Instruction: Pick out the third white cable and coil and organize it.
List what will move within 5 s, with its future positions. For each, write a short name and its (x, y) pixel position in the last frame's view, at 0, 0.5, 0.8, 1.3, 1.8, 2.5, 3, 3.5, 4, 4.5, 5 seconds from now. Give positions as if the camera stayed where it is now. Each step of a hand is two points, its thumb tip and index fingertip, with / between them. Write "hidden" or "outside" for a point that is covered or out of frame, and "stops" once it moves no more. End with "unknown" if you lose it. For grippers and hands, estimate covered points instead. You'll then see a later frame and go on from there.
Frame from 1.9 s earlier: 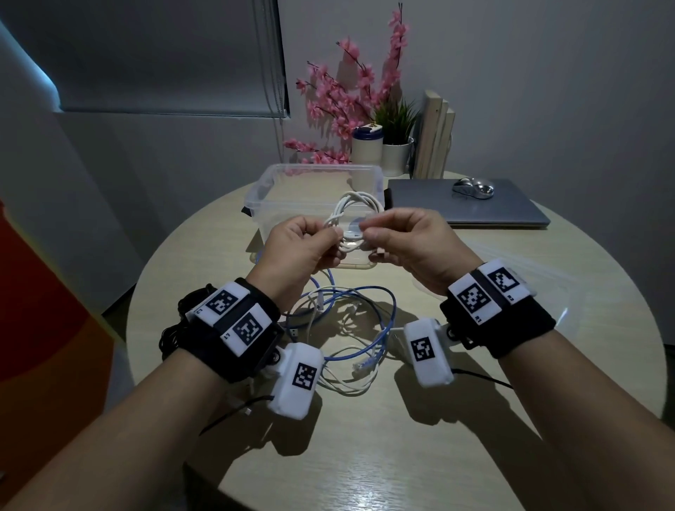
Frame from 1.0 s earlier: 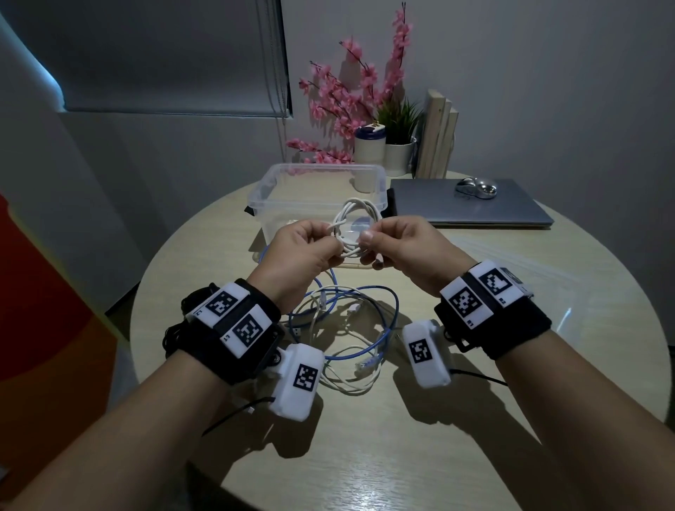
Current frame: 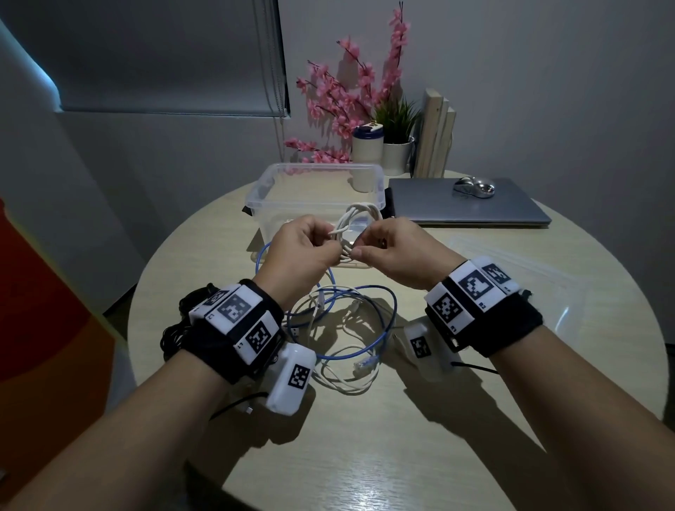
left hand: (344, 246)/(342, 237) (343, 247)/(341, 247) (338, 257)/(338, 254) (338, 247)/(328, 237) (344, 249)/(341, 238) (342, 242)/(347, 228) (333, 225)/(343, 232) (345, 239)/(352, 246) (337, 224)/(336, 231) (342, 230)/(343, 228) (344, 250)/(345, 249)
right hand: (349, 248)/(354, 254) (352, 253)/(356, 259) (353, 251)/(354, 259) (345, 238)/(343, 244) (348, 238)/(349, 250) (352, 228)/(349, 243) (350, 234)/(350, 248) (354, 235)/(353, 244) (346, 245)/(352, 250) (354, 239)/(368, 229) (367, 235)/(359, 225)

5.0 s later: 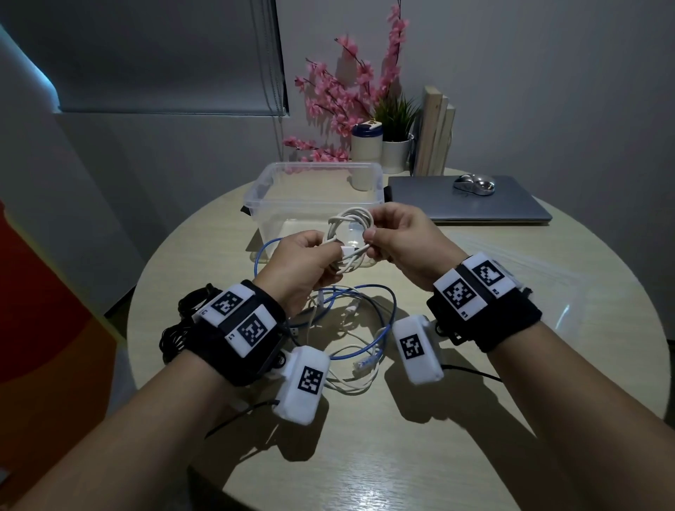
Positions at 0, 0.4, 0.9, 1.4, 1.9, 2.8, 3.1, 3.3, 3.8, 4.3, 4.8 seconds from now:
white coiled USB cable: (349, 236) (347, 237) (359, 232) (353, 257) (346, 259) (287, 280) (254, 275) (226, 266) (237, 288) hidden hidden
white USB cable: (349, 353) (349, 353) (349, 353) (349, 353) (349, 353) (325, 358) (315, 350) (304, 330) (285, 290) (311, 217) (327, 201)
blue network cable: (343, 315) (343, 315) (343, 315) (343, 315) (343, 315) (343, 315) (343, 315) (343, 315) (343, 315) (315, 301) (334, 310)
left hand: (343, 249)/(343, 248) (332, 244)/(327, 241) (354, 232)/(363, 251) (332, 206)/(358, 247) (333, 222)/(333, 244) (262, 261)/(273, 261) (227, 268)/(225, 261) (201, 266)/(207, 261) (232, 244)/(234, 258) (306, 299)/(306, 290) (308, 209)/(299, 190)
right hand: (366, 234)/(358, 225) (363, 237)/(357, 230) (374, 220)/(366, 212) (359, 240)/(346, 232) (356, 246)/(343, 247) (328, 311)/(307, 307) (317, 307)/(309, 308) (306, 275)/(306, 271) (299, 224)/(305, 232) (356, 138)/(352, 148) (357, 150)/(353, 162)

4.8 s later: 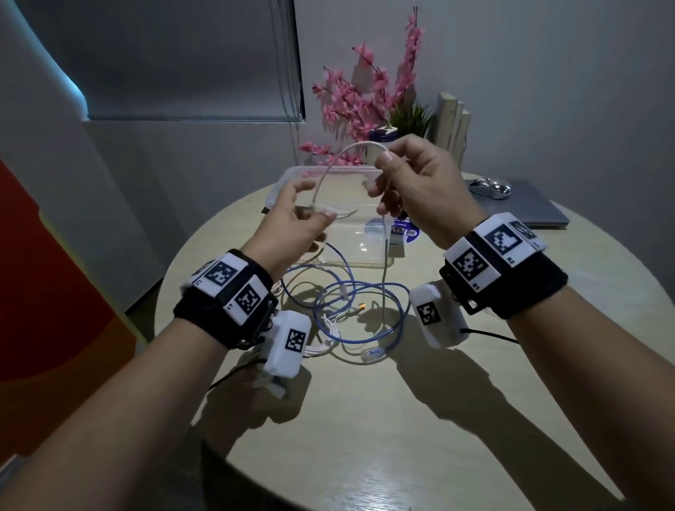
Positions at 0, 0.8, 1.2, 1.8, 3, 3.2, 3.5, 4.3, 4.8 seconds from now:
white USB cable: (353, 200) (367, 216) (377, 229) (386, 238) (366, 217) (360, 197) (370, 222) (395, 252) (365, 203)
left hand: (330, 210)/(321, 192) (359, 230)/(360, 227) (351, 235)/(342, 267) (344, 231)/(351, 248) (347, 234)/(346, 229) (351, 217)/(338, 194) (339, 226)/(341, 229) (371, 286)/(379, 292) (334, 189)/(338, 197)
right hand: (380, 153)/(376, 164) (394, 168)/(389, 176) (411, 158)/(406, 174) (422, 205)/(399, 195) (393, 200)/(391, 201) (392, 200)/(393, 190) (393, 201)/(395, 213) (414, 185)/(395, 181) (373, 204)/(378, 245)

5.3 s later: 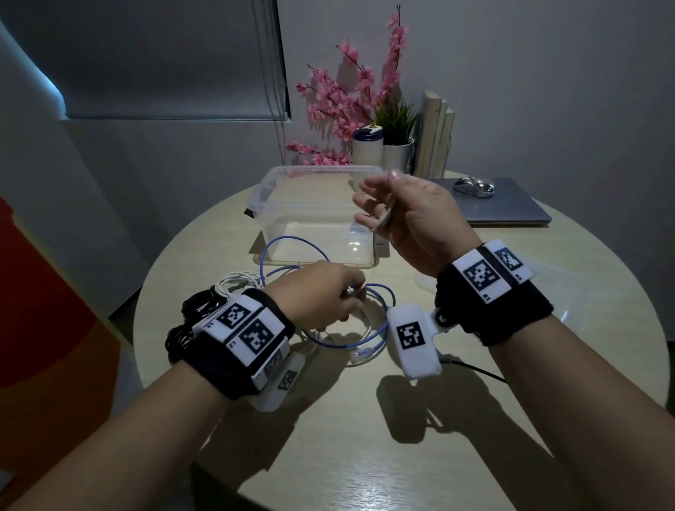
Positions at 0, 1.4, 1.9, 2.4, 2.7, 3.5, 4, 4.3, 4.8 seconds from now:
white USB cable: (382, 227) (364, 209) (373, 214) (395, 219) (367, 215) (371, 230) (370, 220) (368, 219) (361, 222)
left hand: (361, 298)/(360, 302) (354, 213)/(354, 221) (348, 228)/(356, 234) (367, 276)/(368, 285) (346, 203)/(348, 211) (360, 219)/(355, 243) (340, 216)/(344, 226) (326, 228)/(332, 235) (322, 219)/(330, 224)
right hand: (389, 175)/(366, 185) (360, 201)/(362, 225) (394, 179)/(393, 204) (395, 170)/(383, 183) (367, 208)/(360, 225) (389, 190)/(382, 221) (386, 206)/(377, 218) (388, 206)/(377, 216) (384, 211)/(373, 222)

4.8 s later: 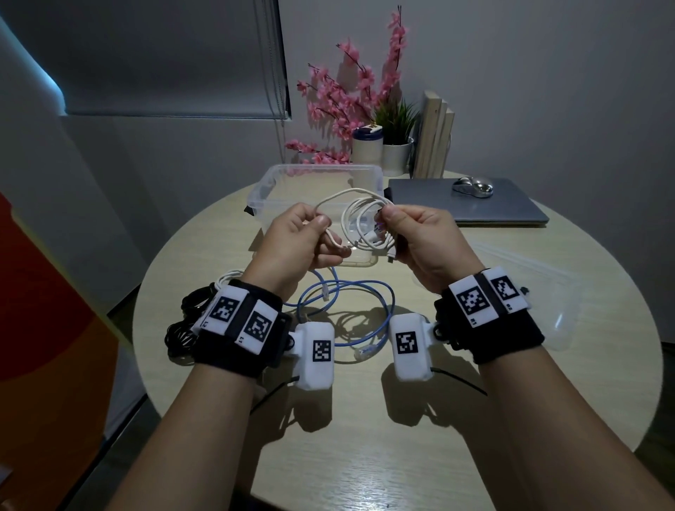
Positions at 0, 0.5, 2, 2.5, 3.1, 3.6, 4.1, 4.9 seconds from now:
white USB cable: (361, 220) (360, 212) (370, 209) (370, 213) (386, 207) (376, 208) (376, 213) (361, 233)
left hand: (322, 216)/(329, 222) (343, 216)/(353, 216) (376, 263)/(363, 253) (377, 253)/(371, 253) (341, 269)/(325, 266) (325, 206)/(316, 215) (368, 244)/(387, 237) (344, 203)/(368, 219)
right hand: (383, 210)/(372, 220) (379, 205)/(369, 217) (389, 196)/(379, 202) (386, 200)/(376, 198) (405, 193)/(395, 198) (393, 196)/(380, 205) (392, 197)/(379, 209) (359, 224)/(359, 204)

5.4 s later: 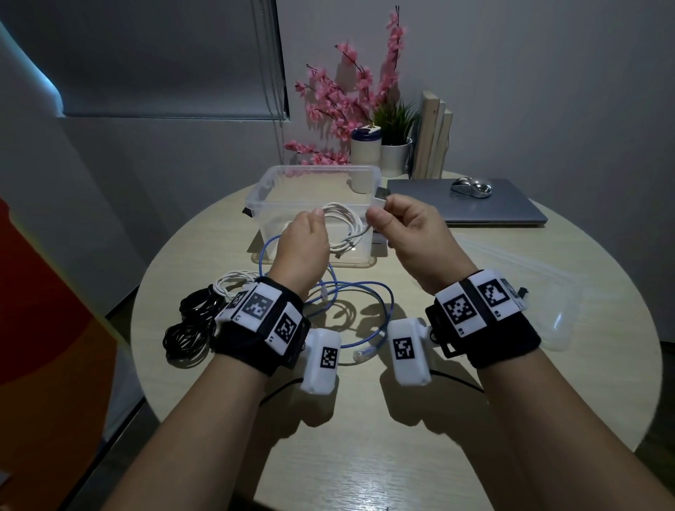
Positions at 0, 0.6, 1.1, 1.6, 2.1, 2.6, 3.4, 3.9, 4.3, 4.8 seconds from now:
white USB cable: (343, 227) (376, 231) (369, 250) (368, 250) (378, 249) (361, 249) (372, 254) (378, 246) (372, 250) (373, 249)
left hand: (316, 203)/(325, 225) (360, 213)/(364, 239) (357, 213)/(364, 249) (350, 223)/(359, 245) (367, 222)/(375, 244) (352, 217)/(358, 229) (348, 239)/(351, 240) (356, 246)/(360, 233) (355, 236)/(353, 246) (354, 244)/(360, 234)
right hand: (365, 207)/(364, 225) (398, 196)/(390, 205) (377, 211)/(382, 221) (385, 207)/(384, 217) (376, 210)/(390, 219) (362, 234)/(366, 236) (367, 239)/(362, 230) (372, 229)/(369, 218) (369, 232)/(374, 219) (381, 224)/(375, 219)

